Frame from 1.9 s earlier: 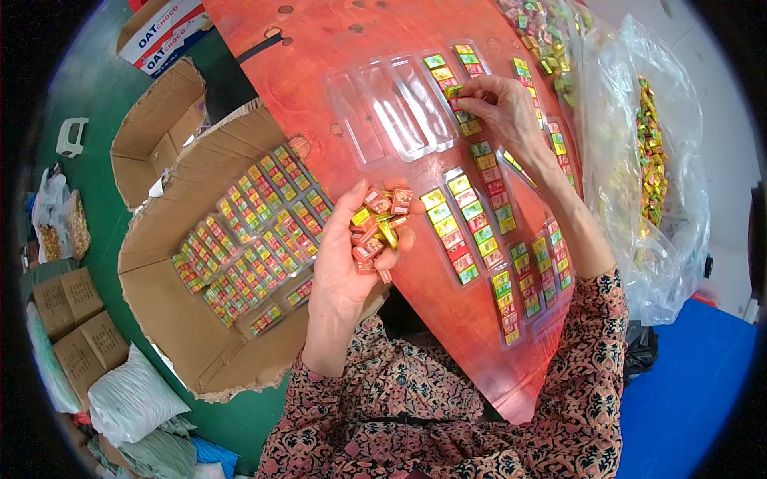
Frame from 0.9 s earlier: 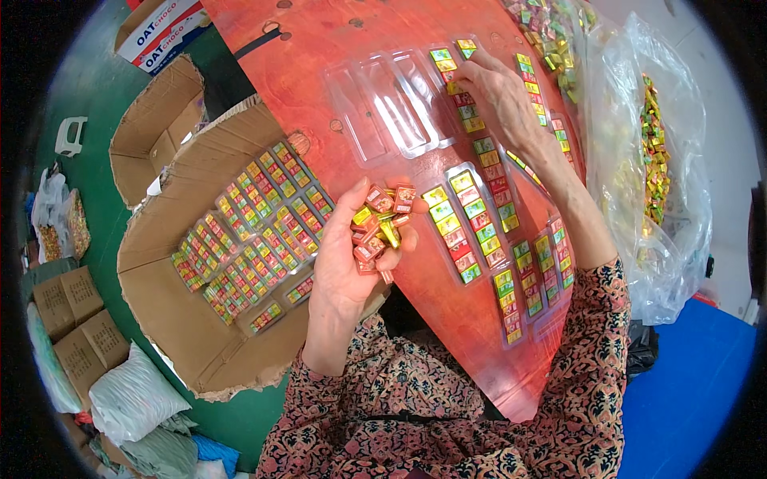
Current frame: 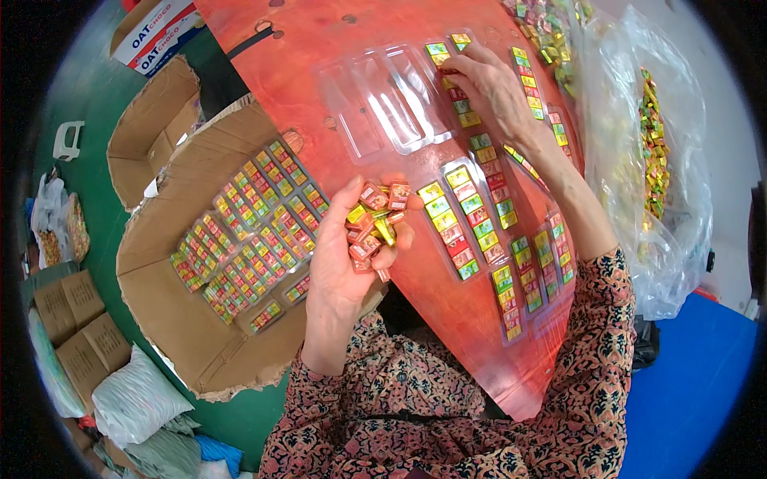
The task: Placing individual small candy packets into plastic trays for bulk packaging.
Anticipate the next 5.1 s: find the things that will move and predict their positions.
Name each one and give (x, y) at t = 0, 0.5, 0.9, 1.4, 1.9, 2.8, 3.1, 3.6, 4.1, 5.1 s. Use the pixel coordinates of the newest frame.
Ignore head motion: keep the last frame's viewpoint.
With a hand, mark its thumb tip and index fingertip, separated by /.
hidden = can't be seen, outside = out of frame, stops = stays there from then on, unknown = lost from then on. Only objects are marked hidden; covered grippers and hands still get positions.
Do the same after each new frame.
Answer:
red candy packet: hidden hidden (379, 190) (382, 181) (404, 76) (408, 69) (412, 69) stops
red candy packet: hidden hidden hidden hidden hidden hidden (429, 77) (428, 112) stops
left hand: (350, 178)/(399, 180) (351, 173)/(396, 175) (358, 164)/(393, 174) (360, 162)/(395, 172) (362, 166)/(403, 169) (365, 172)/(408, 173) (365, 173)/(408, 174) (365, 173)/(408, 173) (361, 171)/(409, 174) (339, 169)/(408, 172)
right hand: (457, 75)/(453, 64) (486, 106)/(485, 96) (405, 189)/(401, 167) (388, 182)/(386, 172) (411, 67)/(410, 59) (422, 66)/(424, 59) (441, 56)/(441, 58) (446, 94)/(445, 91) (429, 73)/(432, 57) (428, 63)/(424, 51)

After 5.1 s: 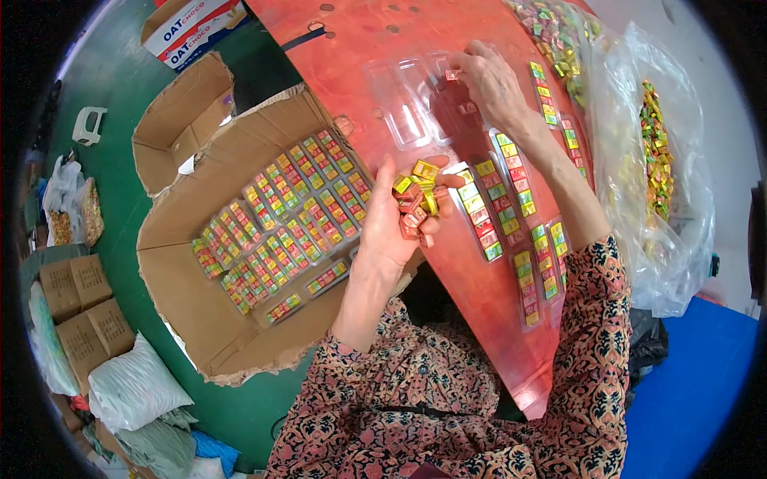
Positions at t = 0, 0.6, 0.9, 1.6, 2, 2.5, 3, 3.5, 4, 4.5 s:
handful of wrapped candies: (416, 198) (416, 200) (421, 209) (424, 198) (425, 198) (418, 207) (419, 215) (412, 220) (406, 224) (406, 226)
yellow candy packet: (403, 184) (404, 179) (407, 188) (468, 86) (456, 88) stops
left hand: (384, 153)/(443, 161) (380, 150)/(442, 158) (381, 150)/(437, 165) (387, 151)/(449, 164) (385, 152)/(448, 164) (373, 152)/(443, 164) (363, 154)/(434, 171) (366, 158)/(422, 151) (381, 161)/(411, 148) (374, 157)/(413, 149)
right hand: (461, 71)/(458, 60) (428, 157)/(422, 145) (410, 189)/(408, 180) (452, 91)/(471, 85) (463, 89)/(469, 84) (428, 173)/(430, 163) (430, 195)/(417, 183) (420, 220)/(409, 189) (419, 208)/(413, 184) (420, 207)/(412, 191)

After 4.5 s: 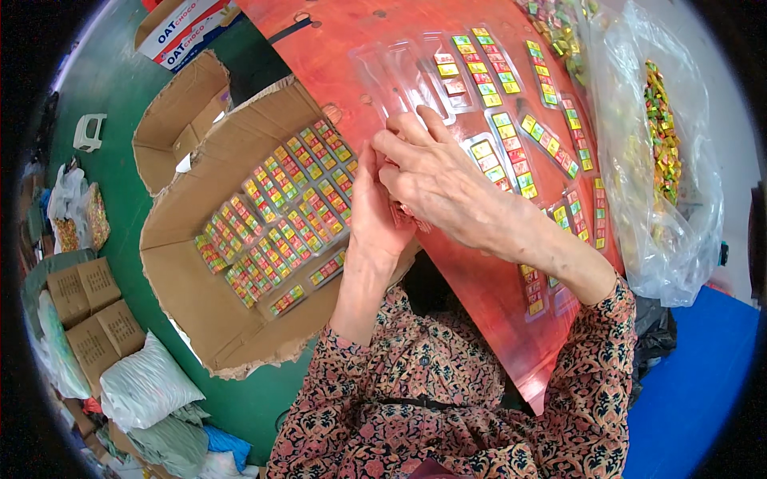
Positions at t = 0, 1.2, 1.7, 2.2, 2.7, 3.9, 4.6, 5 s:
handful of wrapped candies: (400, 213) (402, 175) (391, 181) (405, 176) (410, 184) (420, 188) stops
left hand: (364, 143)/(404, 134) (387, 143)/(413, 150) (371, 149)/(401, 156) (384, 146)/(416, 156) (389, 148)/(422, 162) (403, 145)/(437, 161) stops
right hand: (411, 192)/(402, 177) (673, 134)/(666, 127) (653, 106)/(654, 108) (643, 106)/(644, 104) (636, 75)/(629, 69) (461, 85)/(470, 85) (457, 84)/(466, 83) (478, 76)/(468, 68)

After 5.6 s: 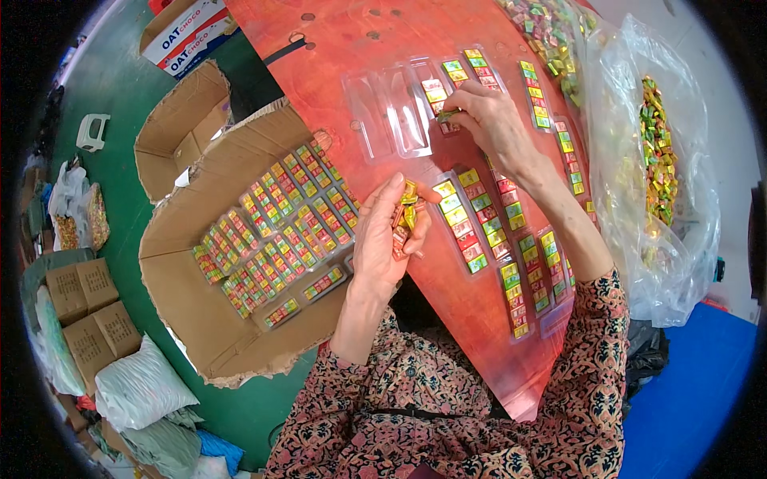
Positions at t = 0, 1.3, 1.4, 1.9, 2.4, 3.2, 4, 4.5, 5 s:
yellow candy packet: hidden (402, 185) (408, 184) (408, 189) (425, 148) (429, 75) stops
left hand: (393, 176)/(423, 196) (380, 176)/(419, 185) (383, 176)/(422, 179) (382, 177)/(415, 195) (366, 173)/(419, 172) (377, 175)/(419, 180) (384, 174)/(421, 183) (393, 177)/(426, 193) (388, 176)/(413, 187)
right hand: (459, 115)/(454, 104) (482, 97)/(478, 93) (481, 98)/(476, 97) (416, 191)/(415, 180) (429, 145)/(426, 140) (436, 69)/(429, 64) (454, 79)/(447, 72) (466, 103)/(461, 92) (664, 135)/(666, 129)

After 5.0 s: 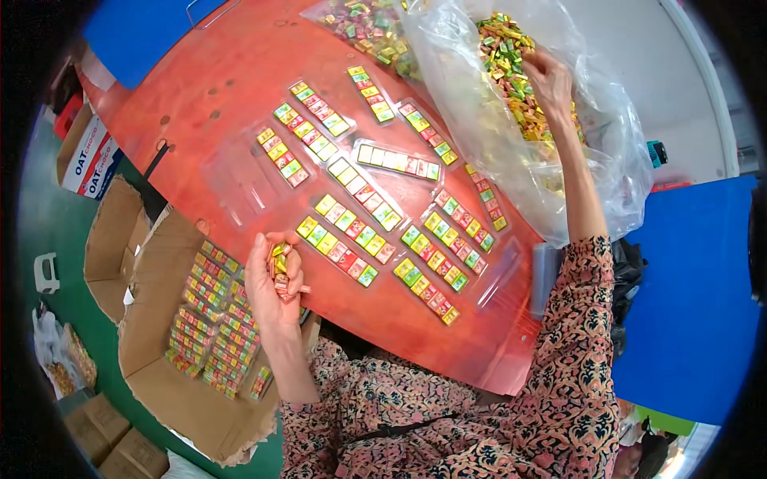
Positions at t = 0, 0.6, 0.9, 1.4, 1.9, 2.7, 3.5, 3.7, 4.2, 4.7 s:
right hand: (524, 59)/(525, 52) (522, 83)/(523, 81) (541, 59)/(541, 55) (316, 95)/(297, 89) (282, 135)/(274, 133) (273, 125)/(261, 119) (268, 128)/(255, 122) (269, 124)/(260, 119) (281, 126)/(270, 121) (296, 180)/(287, 172)

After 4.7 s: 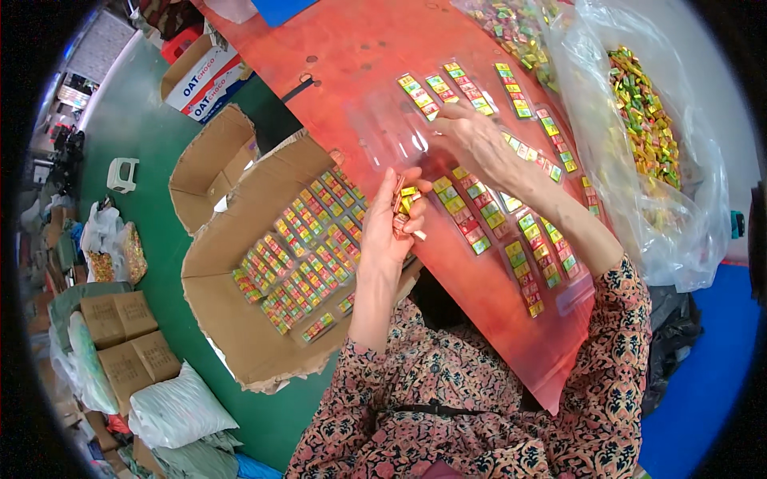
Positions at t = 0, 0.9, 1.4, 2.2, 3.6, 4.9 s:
handful of wrapped candies: (404, 207) (378, 186) (352, 143) hidden hidden hidden
yellow candy packet: hidden (386, 159) (383, 110) (399, 109) (392, 102) (400, 103)
left hand: (383, 171)/(413, 175) (361, 145)/(388, 152) (354, 109)/(361, 122) (394, 108)/(390, 106) (383, 103)/(383, 101) (384, 108)/(383, 113)
right hand: (443, 140)/(435, 131) (394, 158)/(391, 151) (385, 98)/(390, 93) (417, 126)/(411, 117) (399, 124)/(399, 119) (618, 117)/(622, 108)

